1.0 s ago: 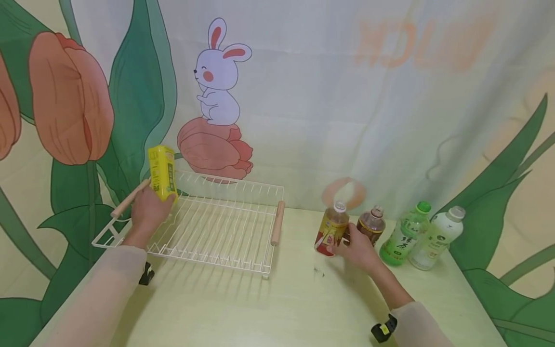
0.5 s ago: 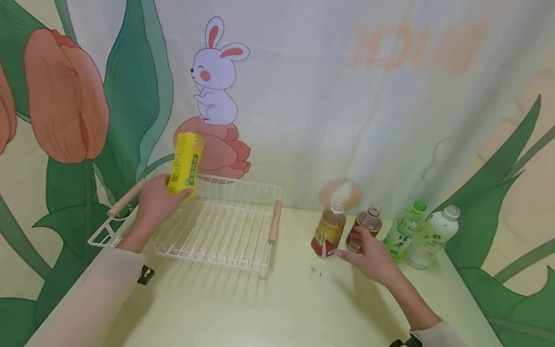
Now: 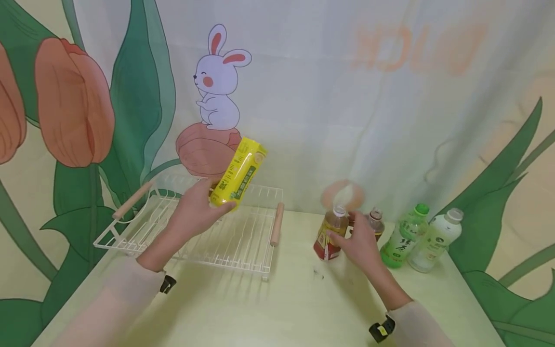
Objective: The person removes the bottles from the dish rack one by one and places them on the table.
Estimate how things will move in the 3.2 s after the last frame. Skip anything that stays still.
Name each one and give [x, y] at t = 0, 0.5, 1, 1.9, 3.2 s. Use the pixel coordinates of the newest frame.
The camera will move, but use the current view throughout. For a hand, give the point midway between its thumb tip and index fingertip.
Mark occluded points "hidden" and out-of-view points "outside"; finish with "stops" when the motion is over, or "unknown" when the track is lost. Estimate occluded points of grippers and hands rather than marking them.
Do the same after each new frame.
yellow drink bottle: [238, 174] [261, 195] [286, 205] [284, 228] [297, 221]
left hand: [234, 191] [250, 208] [269, 218] [278, 224] [252, 251]
right hand: [334, 218] [338, 212] [311, 209] [295, 224] [296, 220]

